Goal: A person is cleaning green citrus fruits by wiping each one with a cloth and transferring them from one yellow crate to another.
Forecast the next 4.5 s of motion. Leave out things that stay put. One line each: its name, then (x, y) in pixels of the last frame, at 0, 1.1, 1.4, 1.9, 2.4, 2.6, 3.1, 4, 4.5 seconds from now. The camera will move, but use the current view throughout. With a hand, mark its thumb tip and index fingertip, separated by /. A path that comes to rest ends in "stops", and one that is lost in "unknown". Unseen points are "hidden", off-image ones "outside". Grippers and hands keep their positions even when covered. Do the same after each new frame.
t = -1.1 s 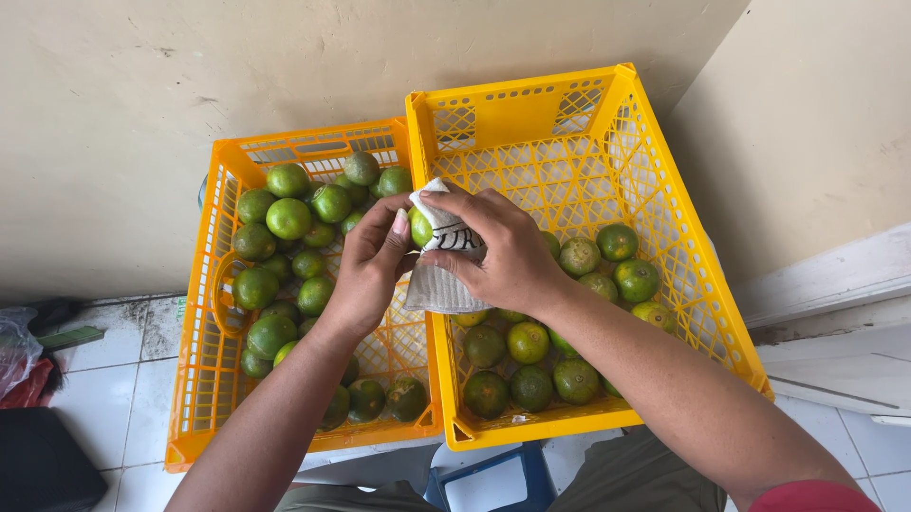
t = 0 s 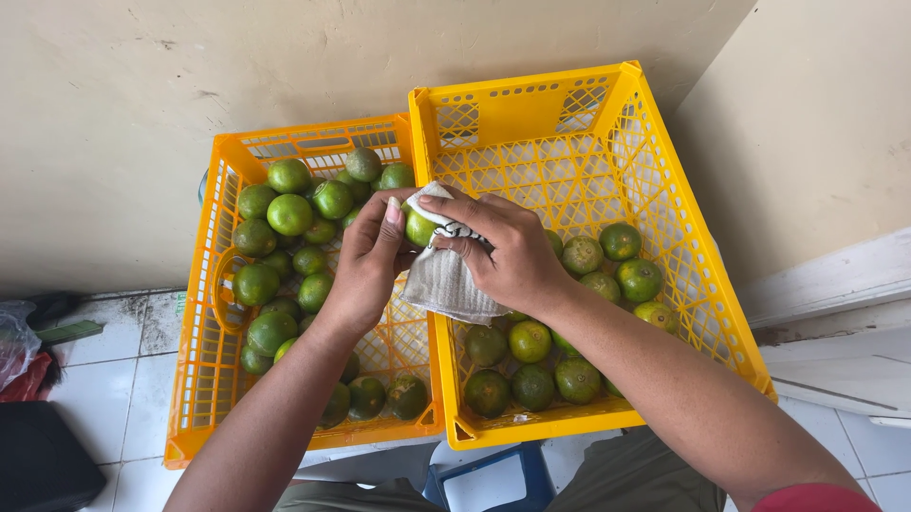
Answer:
green citrus fruit: (423, 223) (430, 217) (425, 218) (429, 216) (429, 211) (428, 214) (431, 221) (360, 186) (375, 190)
white printed cloth: (448, 266) (454, 270) (455, 267) (449, 260) (450, 265) (448, 262) (448, 270) (417, 289) (424, 288)
left hand: (394, 204)/(425, 192) (424, 223)/(434, 195) (402, 214)/(417, 210) (429, 227)/(419, 183) (412, 217)/(415, 191) (406, 208)/(419, 188) (407, 209)/(430, 191) (356, 185)/(348, 164) (375, 188)/(362, 166)
right hand: (432, 233)/(418, 195) (423, 242)/(426, 183) (424, 246)/(423, 179) (424, 245)/(420, 189) (431, 242)/(434, 168) (428, 242)/(433, 173) (429, 245)/(431, 184) (422, 283)/(394, 255) (449, 291)/(420, 268)

